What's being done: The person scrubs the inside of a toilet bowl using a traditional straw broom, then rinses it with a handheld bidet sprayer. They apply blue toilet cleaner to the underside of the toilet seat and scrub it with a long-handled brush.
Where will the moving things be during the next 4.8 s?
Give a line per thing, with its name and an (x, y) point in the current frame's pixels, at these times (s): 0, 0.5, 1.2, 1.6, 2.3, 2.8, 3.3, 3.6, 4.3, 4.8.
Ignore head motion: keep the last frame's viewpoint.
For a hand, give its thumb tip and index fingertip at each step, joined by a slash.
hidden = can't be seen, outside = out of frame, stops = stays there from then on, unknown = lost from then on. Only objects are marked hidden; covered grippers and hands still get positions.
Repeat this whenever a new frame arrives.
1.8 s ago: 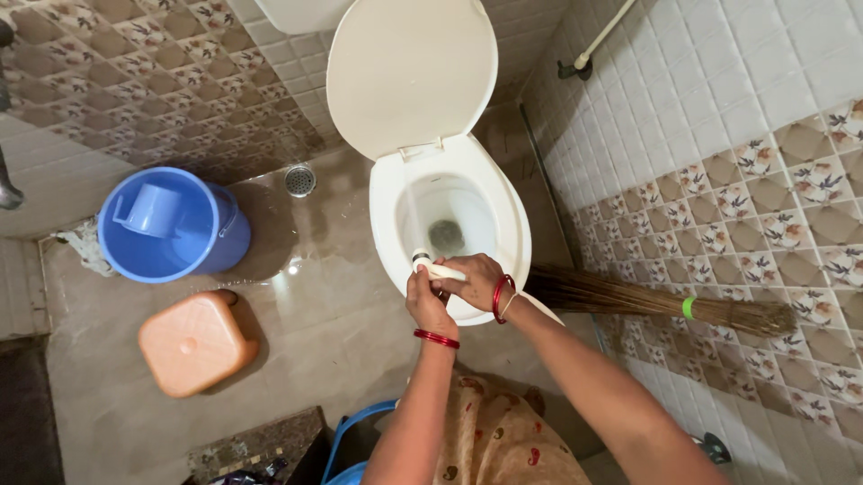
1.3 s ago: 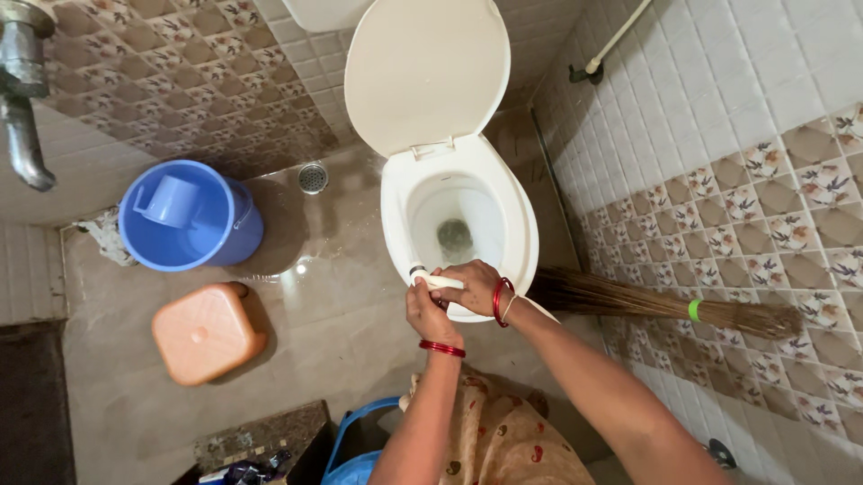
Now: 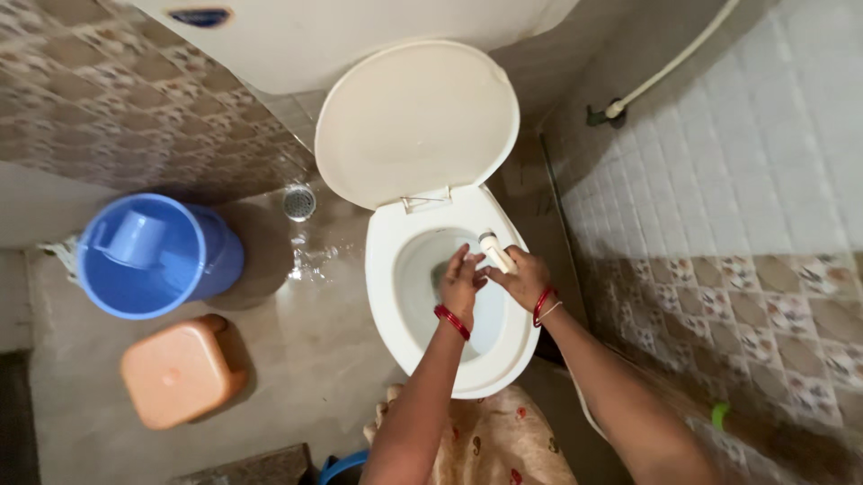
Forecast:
white handheld bidet sprayer: (499, 256) (486, 222) (532, 219) (550, 265) (503, 370) (635, 405) (726, 462) outside outside outside
left hand: (470, 260)/(467, 248) (429, 201)/(418, 198) (505, 197)/(502, 189) (505, 243)/(508, 239) (459, 300)/(466, 290) (598, 383)/(618, 384) (704, 456)/(706, 442) outside outside outside
right hand: (483, 273)/(502, 265) (477, 236)/(485, 237) (537, 226)/(529, 235) (544, 285)/(546, 273) (503, 396)/(503, 369) (626, 430)/(625, 416) (707, 484)/(709, 464) outside outside outside

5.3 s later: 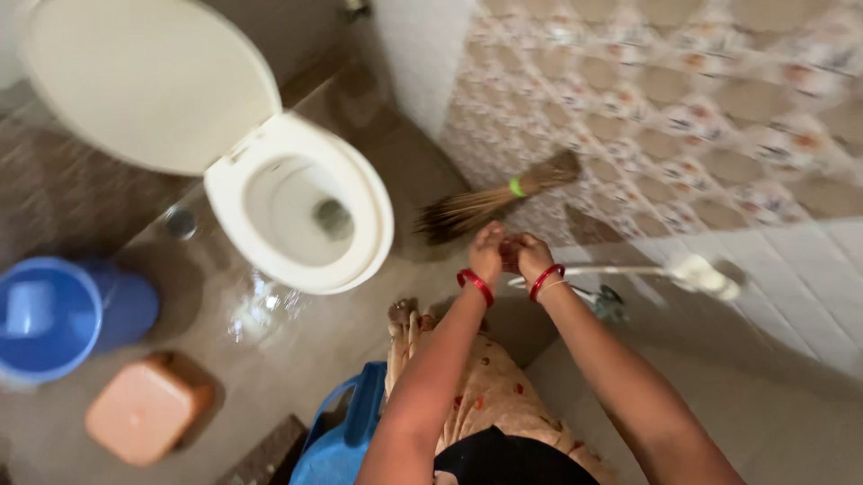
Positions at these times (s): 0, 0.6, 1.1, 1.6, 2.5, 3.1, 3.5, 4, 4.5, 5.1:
white toilet seat: (297, 205) (297, 205) (307, 194) (312, 196) (217, 121) (155, 52) (144, 40) (163, 59) (197, 76) (197, 76)
left hand: (498, 230)/(504, 223) (344, 272)/(345, 266) (346, 285)/(346, 287) (336, 290)/(342, 289) (198, 176)/(201, 171) (96, 89)/(101, 85) (79, 70)/(76, 67) (144, 96)/(142, 92) (243, 133)/(243, 124) (528, 203)/(533, 191)
right hand: (508, 243)/(504, 240) (383, 252)/(380, 251) (398, 249)/(400, 245) (404, 243)/(412, 238) (307, 81)/(307, 78) outside outside outside (317, 70)/(315, 61) (564, 196)/(561, 191)

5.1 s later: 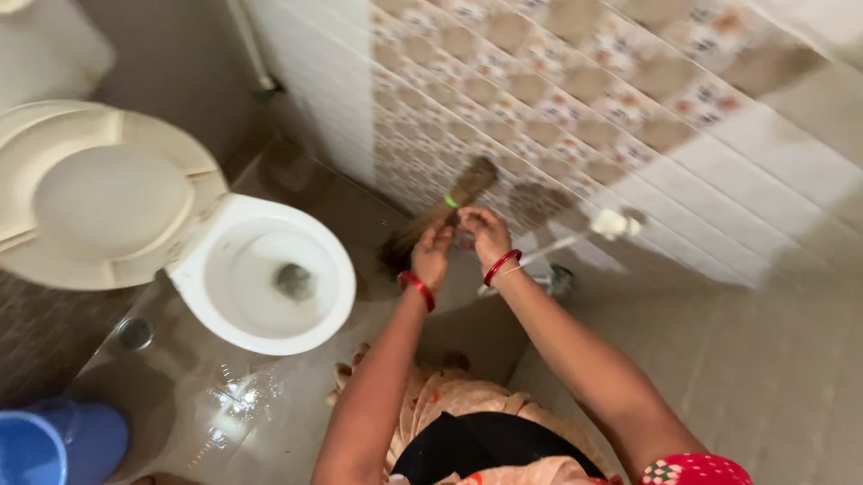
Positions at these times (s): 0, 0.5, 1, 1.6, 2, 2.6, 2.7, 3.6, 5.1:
white handheld bidet sprayer: (611, 225) (587, 220) (509, 221) (392, 274) (399, 245) (415, 227) (417, 228) (364, 275) (366, 301)
left hand: (443, 229)/(446, 218) (585, 237)/(564, 218) (527, 220)/(512, 224) (385, 262)/(404, 267) (395, 262)/(399, 247) (425, 239)/(414, 223) (426, 238)/(414, 222) (387, 282)/(363, 267) (373, 301)/(364, 291)
right hand: (468, 215)/(465, 211) (586, 233)/(604, 206) (519, 226)/(516, 214) (411, 278)/(398, 276) (413, 240)/(406, 245) (424, 214)/(414, 220) (425, 213)/(413, 222) (381, 257)/(370, 267) (365, 283)/(364, 296)

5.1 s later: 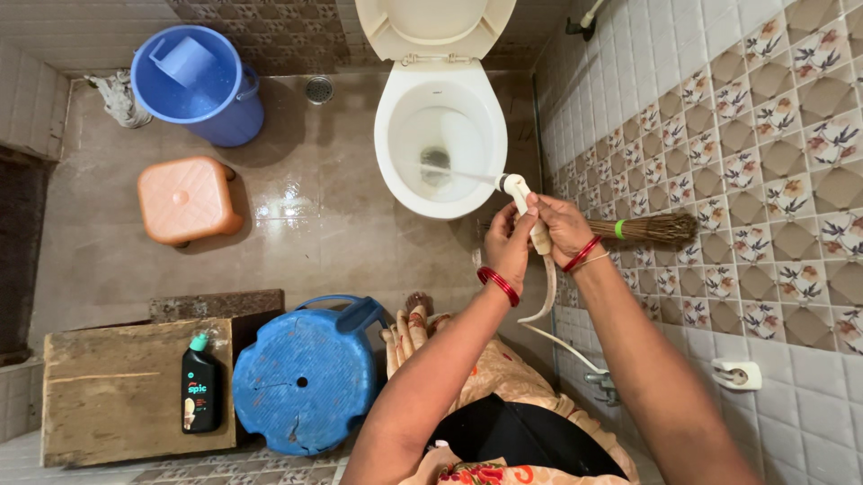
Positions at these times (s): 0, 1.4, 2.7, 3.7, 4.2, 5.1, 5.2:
white handheld bidet sprayer: (526, 206) (616, 158) (753, 363) (796, 364) stops
left hand: (532, 211)/(524, 202) (579, 197)/(578, 174) (694, 342)/(696, 335) (592, 209)/(593, 200) (561, 187)/(562, 180) (577, 185)/(574, 177) (566, 166)/(563, 157)
right hand: (534, 197)/(520, 205) (587, 210)/(582, 178) (679, 365)/(706, 365) (616, 222)/(645, 210) (587, 198)/(594, 189) (607, 189)/(607, 186) (597, 168)/(596, 163)

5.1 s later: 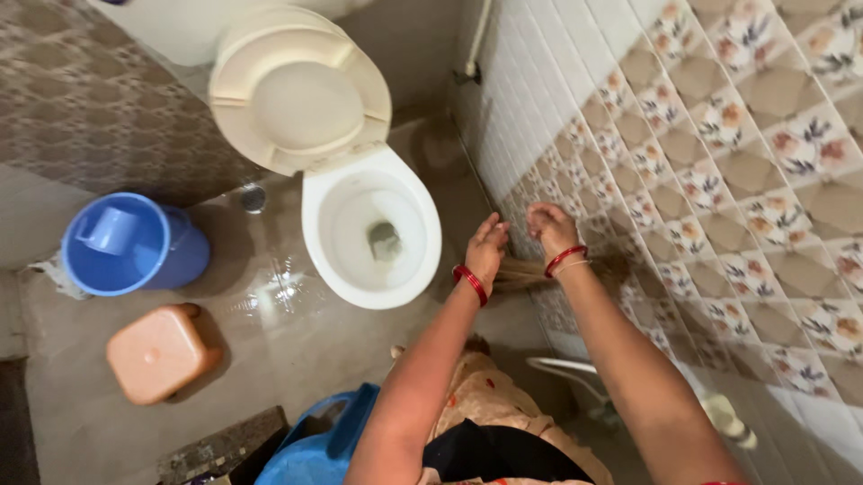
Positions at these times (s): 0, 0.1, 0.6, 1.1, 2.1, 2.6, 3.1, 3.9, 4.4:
blue toilet cleaner bottle: hidden hidden outside outside outside outside outside outside (327, 59)
left hand: (498, 227)/(496, 215) (479, 216)/(477, 203) (335, 153)/(341, 137) (229, 69)/(225, 56) outside outside outside outside (296, 72)/(288, 46)
right hand: (532, 215)/(531, 211) (512, 201)/(510, 197) (372, 143)/(372, 140) (274, 41)/(275, 37) outside outside outside outside (341, 80)/(353, 65)

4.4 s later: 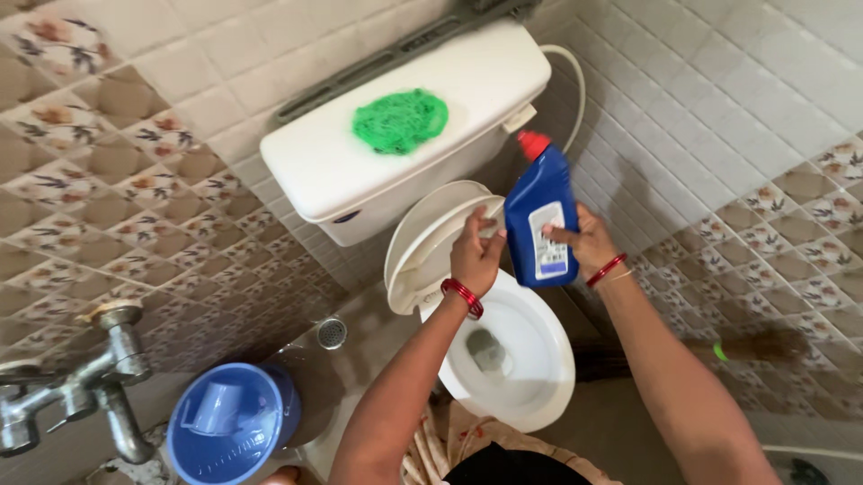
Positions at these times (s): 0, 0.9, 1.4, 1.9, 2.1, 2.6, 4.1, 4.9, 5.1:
blue toilet cleaner bottle: (542, 220) (580, 263) (554, 271) (526, 275) (513, 272) (466, 269) (424, 310) (448, 311) (483, 282)
red bottle cap: (533, 144) (536, 262) (505, 272) (493, 307) (495, 328) (441, 321) (412, 378) (473, 377) (485, 355)
left hand: (504, 232)/(484, 207) (553, 280)/(534, 245) (491, 246)/(498, 278) (487, 272)/(489, 286) (484, 279)/(493, 299) (443, 283)/(439, 295) (395, 340)/(405, 347) (437, 348)/(459, 350) (462, 320)/(468, 318)
right hand: (543, 231)/(546, 214) (593, 272)/(589, 256) (570, 280)/(567, 264) (526, 266)/(523, 261) (515, 260)/(513, 260) (474, 250)/(472, 252) (427, 297)/(431, 294) (445, 301)/(458, 291) (483, 276)/(488, 269)

